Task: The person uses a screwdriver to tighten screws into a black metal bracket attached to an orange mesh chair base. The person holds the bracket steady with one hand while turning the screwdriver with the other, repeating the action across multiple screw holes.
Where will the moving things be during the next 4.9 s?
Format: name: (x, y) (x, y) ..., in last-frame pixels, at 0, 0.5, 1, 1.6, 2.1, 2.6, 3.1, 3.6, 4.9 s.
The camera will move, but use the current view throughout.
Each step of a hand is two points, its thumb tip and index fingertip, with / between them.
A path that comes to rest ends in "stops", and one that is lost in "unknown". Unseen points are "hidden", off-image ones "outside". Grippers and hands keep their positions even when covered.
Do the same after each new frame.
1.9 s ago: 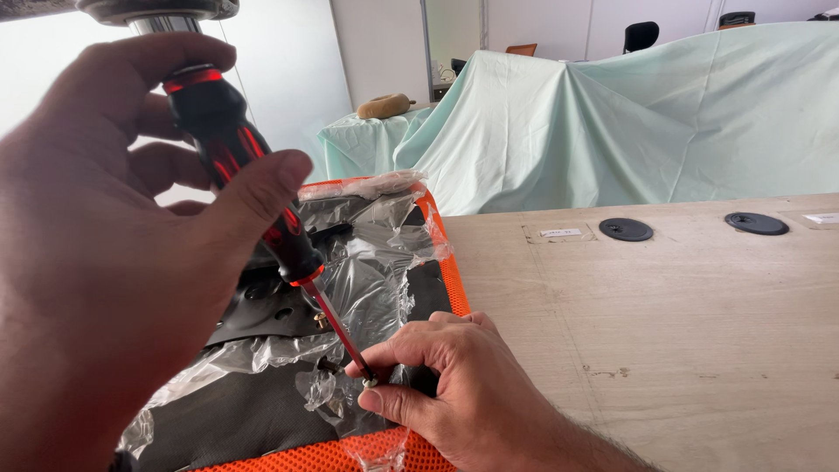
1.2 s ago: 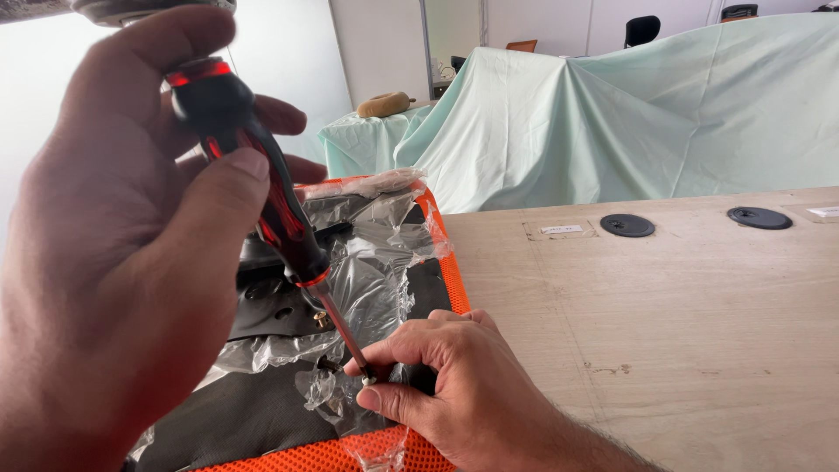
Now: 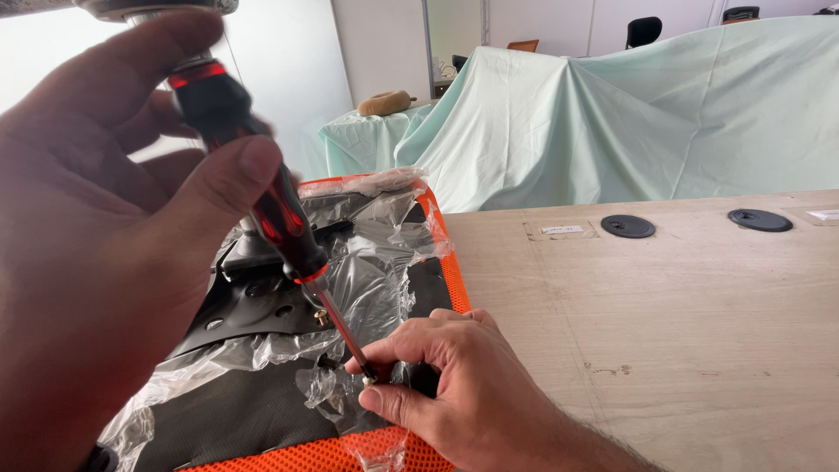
red and black screwdriver: (279, 219) (284, 214) (281, 218) (292, 221) (292, 224) (297, 224) (305, 222) (318, 214) (279, 226)
small metal screw: (370, 380) (379, 396) hidden hidden hidden hidden hidden hidden hidden
left hand: (268, 144)/(203, 23) (264, 141)/(208, 29) (267, 141)/(202, 29) (262, 155)/(191, 33) (274, 149)/(224, 54) (292, 153)/(246, 56) (279, 164)/(234, 48) (273, 171)/(254, 45) (239, 134)/(194, 66)
right hand: (359, 402)/(352, 369) (371, 374)/(352, 362) (362, 383)/(362, 379) (362, 385)/(384, 382) (346, 390)/(372, 395) (353, 384)/(365, 389) (356, 379)/(346, 383) (341, 399)/(387, 389) (355, 376)/(351, 384)

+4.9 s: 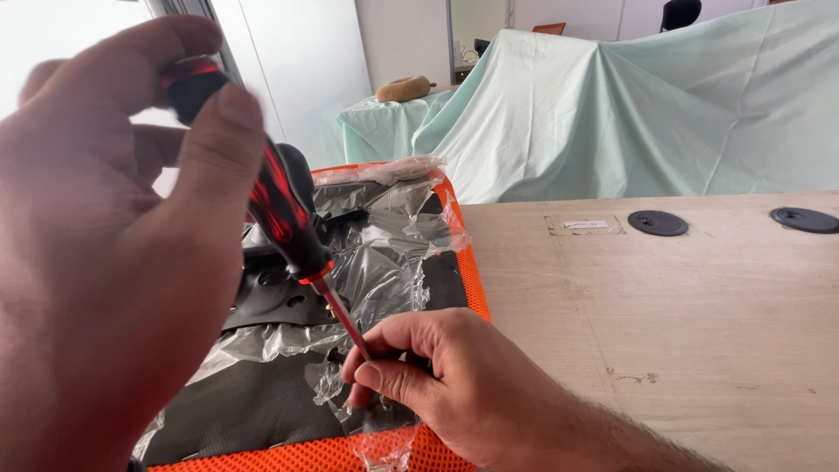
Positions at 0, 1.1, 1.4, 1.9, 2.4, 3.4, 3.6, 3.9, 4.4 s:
red and black screwdriver: (281, 218) (266, 227) (283, 225) (317, 222) (307, 227) (281, 241) (295, 236) (298, 229) (284, 233)
left hand: (237, 120)/(193, 48) (313, 142)/(240, 78) (276, 106)/(208, 35) (300, 131)/(248, 34) (314, 145)/(260, 49) (299, 154)/(230, 76) (284, 155)/(222, 70) (276, 161)/(230, 56) (254, 132)/(215, 59)
right hand: (357, 375)/(354, 382) (349, 380)/(349, 378) (348, 389)/(352, 384) (366, 388)/(383, 379) (357, 380)/(357, 372) (351, 387)/(355, 381) (349, 396)/(377, 379) (357, 376)/(342, 373) (343, 392)/(360, 387)

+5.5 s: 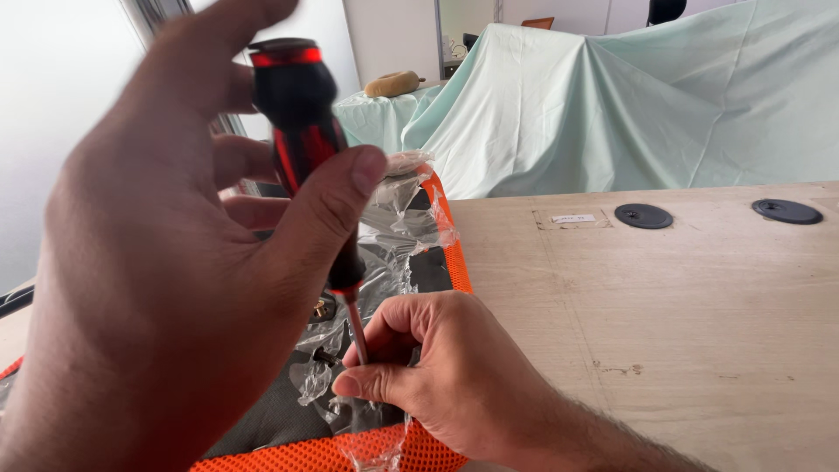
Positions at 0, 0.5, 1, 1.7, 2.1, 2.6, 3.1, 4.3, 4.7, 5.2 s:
red and black screwdriver: (330, 223) (303, 223) (306, 230) (302, 236) (310, 228) (326, 229) (320, 227) (285, 234) (301, 234) (299, 226)
left hand: (356, 166)/(275, 23) (306, 139)/(266, 43) (290, 137)/(254, 41) (295, 124)/(249, 60) (275, 142)/(259, 52) (296, 159)/(270, 62) (332, 160)/(251, 39) (238, 122)/(218, 40) (290, 138)/(255, 36) (314, 151)/(266, 31)
right hand: (342, 386)/(360, 378) (352, 373)/(342, 370) (348, 378)/(343, 374) (352, 383)/(345, 378) (355, 381)/(343, 378) (345, 397)/(383, 383) (349, 389)/(365, 378) (357, 396)/(371, 376) (353, 387)/(361, 374) (353, 379)/(348, 372)

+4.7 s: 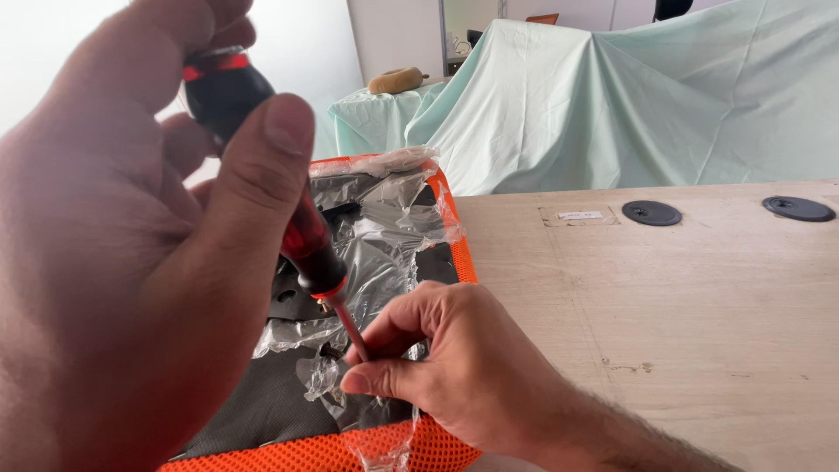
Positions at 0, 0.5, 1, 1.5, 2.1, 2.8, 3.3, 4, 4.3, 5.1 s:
red and black screwdriver: (296, 226) (294, 217) (269, 237) (296, 230) (305, 229) (286, 236) (282, 248) (307, 233) (272, 235) (310, 233)
left hand: (284, 125)/(246, 18) (309, 139)/(258, 12) (277, 145)/(195, 50) (296, 135)/(226, 25) (294, 142)/(245, 26) (243, 127)/outside (311, 135)/(248, 61) (278, 93)/(289, 93) (243, 67)/(239, 57) (289, 117)/(278, 68)
right hand: (351, 383)/(360, 370) (351, 375)/(346, 367) (344, 390)/(379, 373) (360, 389)/(370, 373) (357, 385)/(362, 372) (356, 387)/(375, 372) (350, 393)/(355, 375) (360, 402)/(368, 387) (365, 402)/(362, 380) (357, 416)/(360, 375)

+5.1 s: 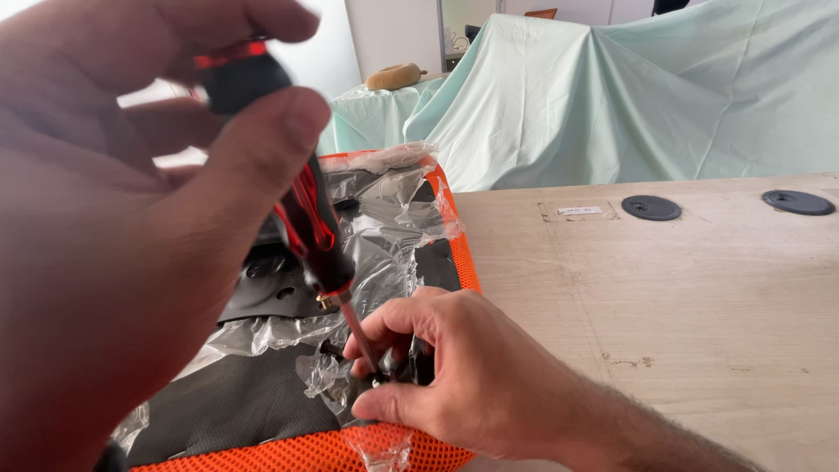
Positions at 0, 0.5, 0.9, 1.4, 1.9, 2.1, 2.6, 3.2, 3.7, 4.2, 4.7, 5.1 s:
red and black screwdriver: (307, 223) (287, 241) (304, 230) (290, 225) (297, 228) (269, 235) (274, 232) (279, 227) (279, 219) (283, 225) (274, 226) (276, 218)
left hand: (284, 101)/(273, 53) (320, 94)/(265, 54) (234, 22)/outside (293, 86)/(289, 44) (310, 97)/(293, 64) (268, 85)/(254, 75) (245, 85)/(254, 64) (202, 53)/(241, 43) (251, 88)/(260, 78) (259, 80)/(289, 111) (248, 68)/(284, 115) (233, 94)/(262, 97)
right hand: (356, 411)/(359, 369) (364, 399)/(355, 384) (353, 413)/(381, 373) (358, 413)/(375, 363) (357, 414)/(377, 371) (360, 394)/(349, 370) (366, 393)/(343, 358) (352, 418)/(354, 351) (355, 416)/(361, 356) (361, 414)/(366, 359) (352, 409)/(373, 366) (359, 408)/(352, 361)

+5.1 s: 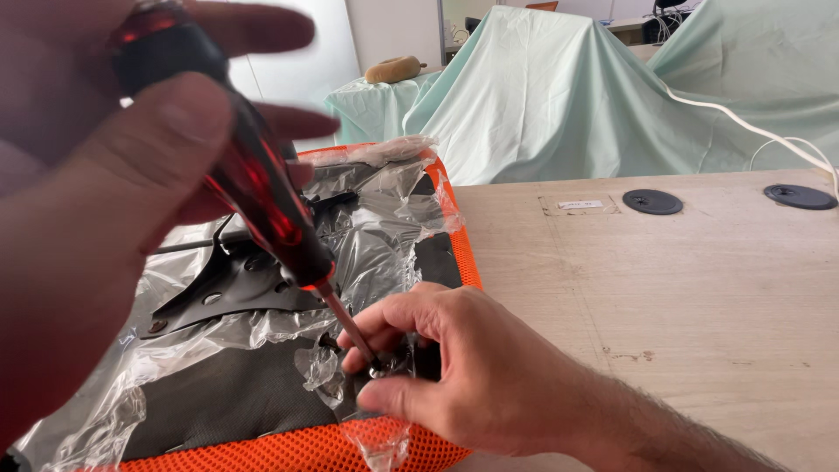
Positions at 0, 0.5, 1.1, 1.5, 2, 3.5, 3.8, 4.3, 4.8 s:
red and black screwdriver: (271, 210) (299, 209) (241, 240) (261, 224) (239, 254) (232, 223) (281, 198) (307, 189) (271, 197)
left hand: (225, 79)/(256, 84) (304, 81)/(324, 63) (213, 76)/(221, 119) (262, 102)/(222, 79) (210, 86)/(173, 27) (139, 82)/(124, 66) (208, 100)/(198, 2) (221, 95)/outside (205, 85)/outside
right hand: (358, 403)/(351, 356) (355, 406)/(343, 358) (352, 413)/(350, 363) (360, 392)/(343, 369) (362, 396)/(351, 361) (367, 393)/(356, 366) (369, 394)/(354, 372) (375, 390)/(365, 371) (361, 403)/(376, 370)

